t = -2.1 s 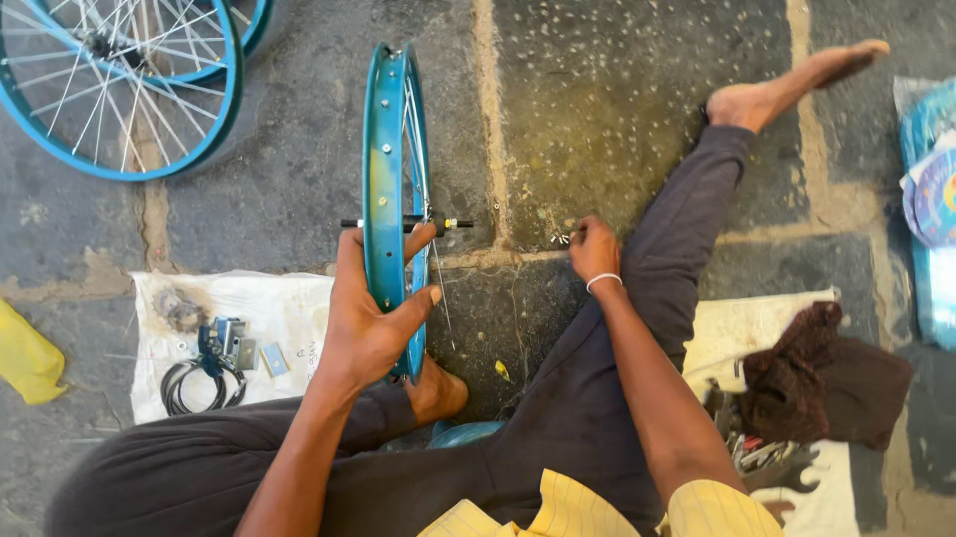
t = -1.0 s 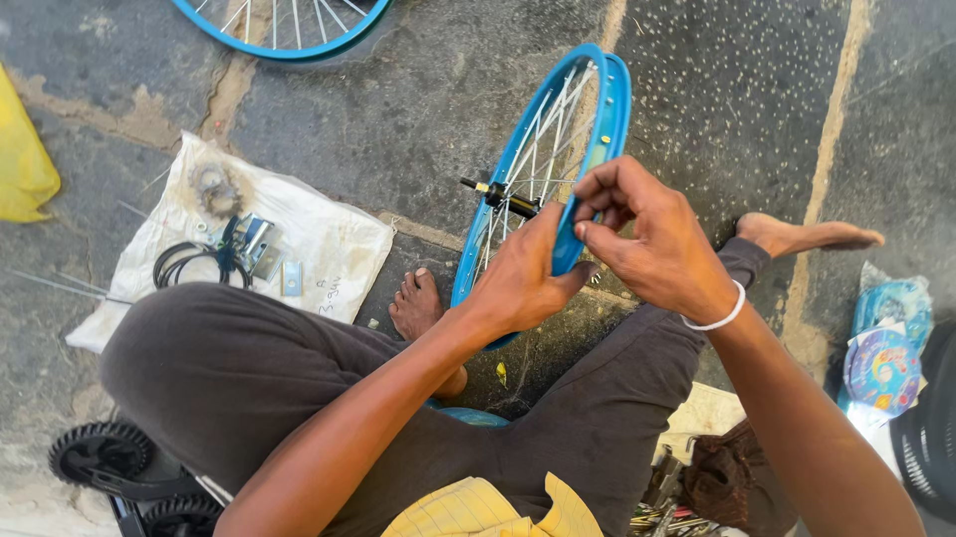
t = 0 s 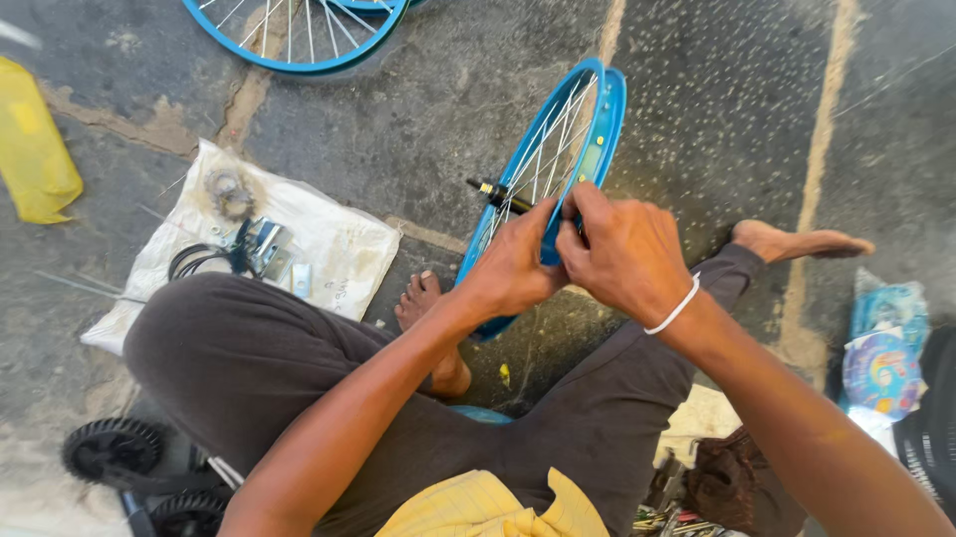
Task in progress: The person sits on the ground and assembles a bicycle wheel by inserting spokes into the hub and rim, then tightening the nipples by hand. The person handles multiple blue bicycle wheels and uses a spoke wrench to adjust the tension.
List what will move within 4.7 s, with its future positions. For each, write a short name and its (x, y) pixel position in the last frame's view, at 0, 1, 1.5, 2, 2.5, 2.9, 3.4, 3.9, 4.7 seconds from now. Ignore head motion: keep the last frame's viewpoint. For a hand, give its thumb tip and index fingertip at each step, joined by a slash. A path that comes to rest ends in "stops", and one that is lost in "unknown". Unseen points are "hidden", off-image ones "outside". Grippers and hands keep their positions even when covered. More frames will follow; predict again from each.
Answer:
blue bicycle wheel: (541, 197) (549, 199) (540, 203) (545, 216) (551, 208) (538, 207) (545, 199) (539, 200) (515, 216)
dark brown cloth: (735, 485) (735, 485) (735, 485) (735, 485) (735, 485) (735, 485) outside outside (698, 496)
left hand: (575, 268)/(567, 221) (488, 200)/(482, 178) (487, 204)/(480, 178) (504, 300)/(485, 237) (526, 290)/(500, 245) (511, 284)/(474, 261) (526, 260)/(502, 233) (547, 293)/(523, 262) (548, 256)/(523, 256)
right hand: (564, 224)/(578, 214) (496, 214)/(471, 218) (479, 213)/(458, 218) (596, 310)/(606, 287) (690, 532)/outside (733, 526)/outside outside outside (504, 268)/(510, 264)

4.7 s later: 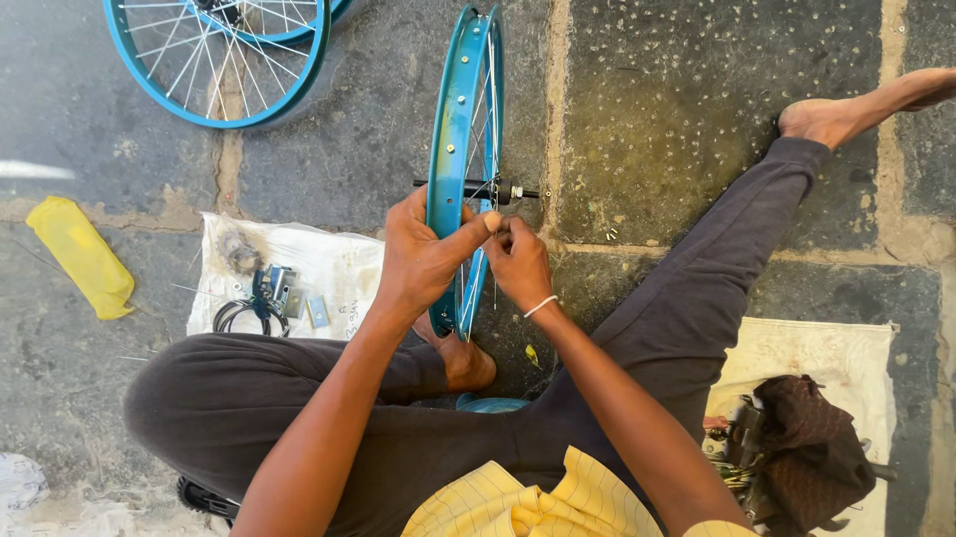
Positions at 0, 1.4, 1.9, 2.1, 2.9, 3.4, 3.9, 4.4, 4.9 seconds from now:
blue bicycle wheel: (469, 179) (425, 164) (482, 157) (479, 170) (486, 167) (445, 161) (417, 164) (404, 166) (419, 165)
left hand: (492, 218)/(468, 225) (502, 215)/(486, 182) (558, 223)/(536, 177) (561, 222)/(545, 185) (565, 218)/(550, 181) (520, 222)/(502, 184) (383, 215)/(374, 181) (307, 219)/(311, 193) (315, 216)/(319, 191)
right hand: (486, 235)/(495, 229) (473, 193)/(457, 146) (560, 183)/(559, 164) (589, 178)/(591, 156) (573, 174)/(586, 171) (491, 194)/(508, 185) (408, 218)/(394, 197) (332, 230)/(324, 215) (335, 229)/(331, 216)

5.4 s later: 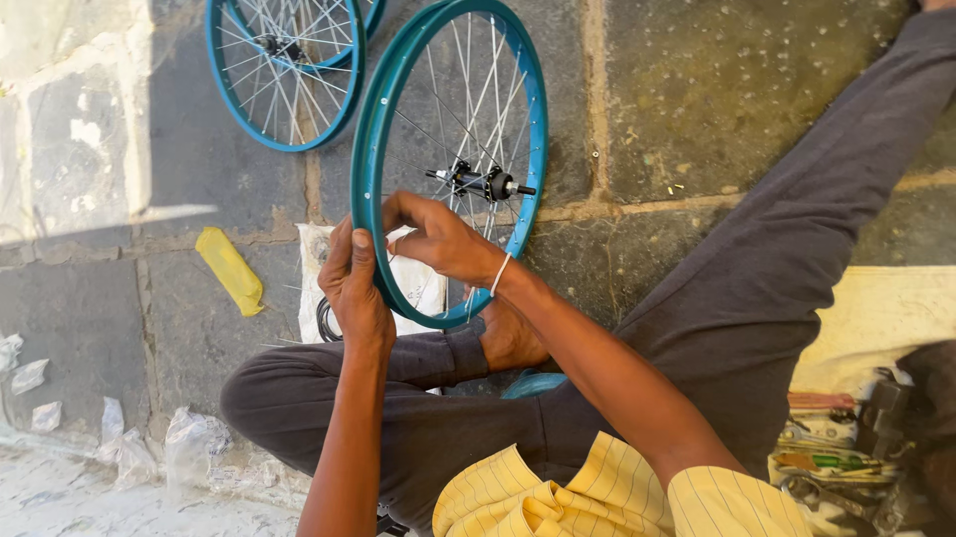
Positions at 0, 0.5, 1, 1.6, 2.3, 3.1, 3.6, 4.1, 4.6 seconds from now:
blue bicycle wheel: (456, 172) (480, 139) (484, 144) (446, 182) (474, 182) (446, 200) (459, 195) (491, 236) (482, 234)
left hand: (362, 230)/(367, 205) (475, 230)/(447, 188) (506, 240)/(495, 195) (489, 244)/(463, 222) (517, 248)/(488, 230) (521, 235)/(501, 197) (503, 248)/(498, 210) (451, 236)/(451, 200) (446, 235)/(448, 197)
right hand: (386, 247)/(379, 231) (498, 204)/(489, 201) (508, 208)/(500, 190) (706, 208)/(711, 196) (690, 213)/(692, 200) (473, 209)/(455, 170) (469, 234)/(451, 205) (489, 240)/(475, 242) (485, 227)/(469, 240)

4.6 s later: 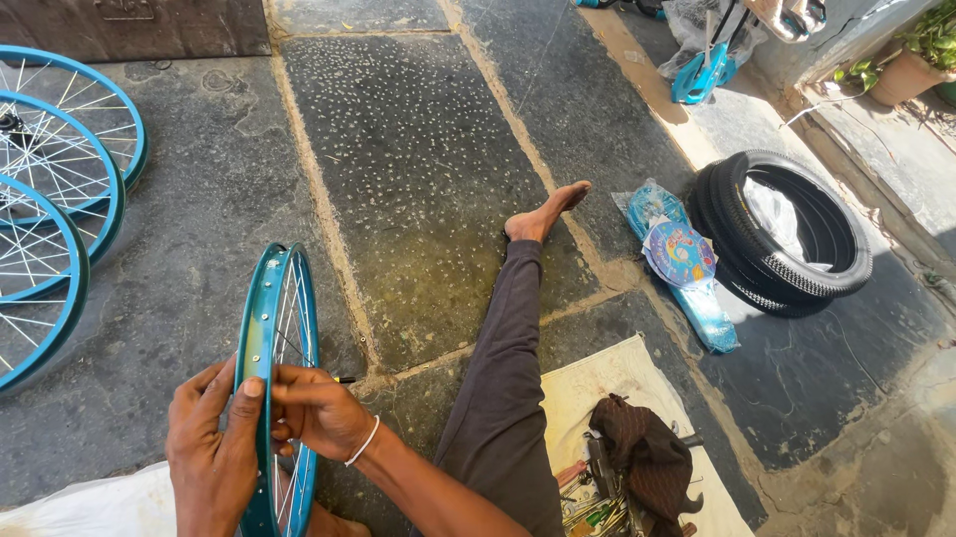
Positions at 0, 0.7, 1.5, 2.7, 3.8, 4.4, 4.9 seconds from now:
blue bicycle wheel: (281, 380) (265, 393) (246, 326) (237, 358) (246, 375) (232, 379) (216, 385)
left hand: (252, 385)/(238, 360) (243, 389)/(219, 363) (311, 371)/(276, 374) (310, 374)/(288, 355) (320, 386)/(295, 363) (301, 391)/(263, 354) (179, 419)/(158, 394)
right hand: (281, 376)/(265, 395) (261, 389)/(239, 395) (404, 367)/(409, 365) (279, 363)/(253, 342) (283, 384)/(298, 371) (268, 390)/(270, 367) (204, 406)/(186, 414)

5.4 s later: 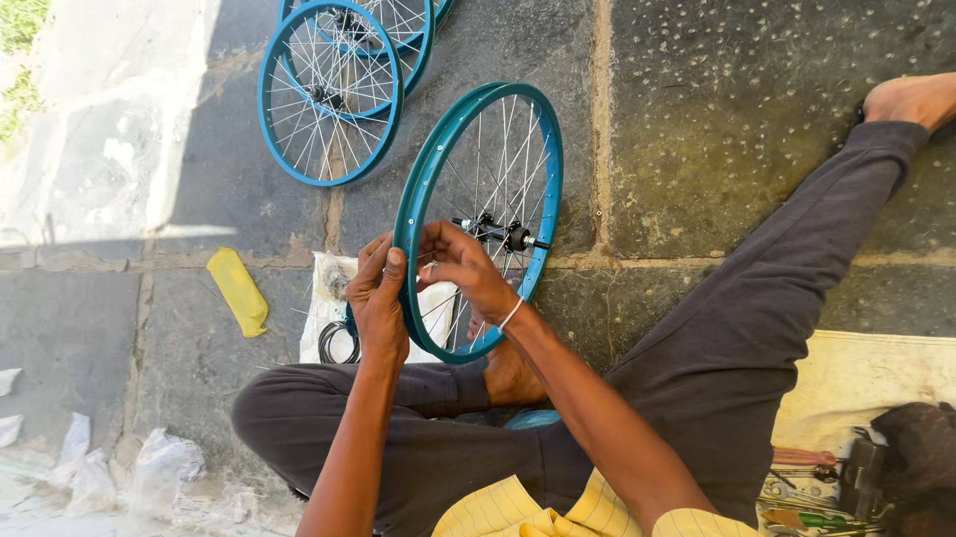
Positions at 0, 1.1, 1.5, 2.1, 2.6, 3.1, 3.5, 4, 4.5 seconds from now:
blue bicycle wheel: (484, 227) (489, 220) (490, 216) (588, 118) (697, 32) stops
blue bicycle wheel: (329, 95) (329, 95) (329, 95) (329, 95) (329, 95) (329, 95) (329, 95) (329, 95) (332, 48)
blue bicycle wheel: (353, 30) (353, 30) (353, 30) (353, 30) (353, 30) (353, 30) (353, 30) (353, 30) outside
blue bicycle wheel: (381, 7) (381, 7) (381, 7) (381, 7) (381, 7) (381, 7) (381, 7) (381, 7) outside
left hand: (395, 253)/(403, 235) (395, 247)/(398, 227) (397, 245)/(402, 223) (483, 121)/(503, 125) (496, 139)/(498, 122) (318, 259)/(317, 239) (348, 162)/(331, 145) (352, 244)/(338, 260) (367, 173)/(351, 178)
right hand: (419, 259)/(415, 252) (411, 246)/(407, 254) (416, 255)/(414, 240) (765, 342)/(769, 330) outside (811, 56)/(862, 40) outside outside outside/(536, 7)

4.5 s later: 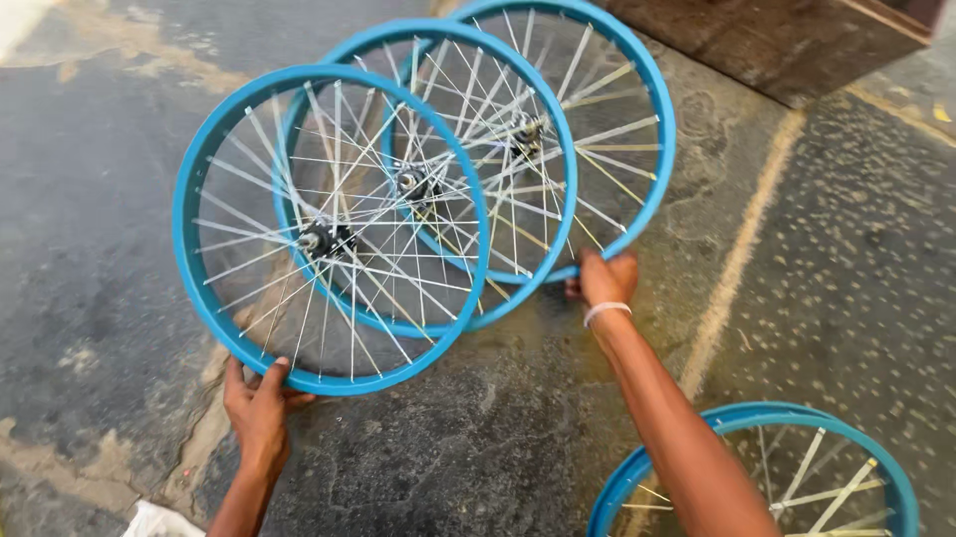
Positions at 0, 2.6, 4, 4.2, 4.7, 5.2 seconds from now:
blue bicycle wheel: (329, 234) (486, 193) stops
blue bicycle wheel: (423, 182) hidden (411, 371) stops
blue bicycle wheel: (527, 139) hidden (479, 440) stops
rusty truing stand with wooden base: hidden outside (307, 312) (282, 334) (219, 338) (219, 338)
round metal spoke wrench: hidden outside outside (501, 276) (426, 272) (345, 300)
left hand: (281, 362)/(247, 341) (377, 384)/(337, 389) (325, 395)/(313, 385) (411, 371)/(381, 347) (337, 335)/(321, 334) (278, 372)/(272, 378)
right hand: (586, 254)/(590, 266) (544, 80)/(539, 47) (438, 321)/(429, 298) (450, 381)/(433, 341) (634, 535)/(628, 502) outside

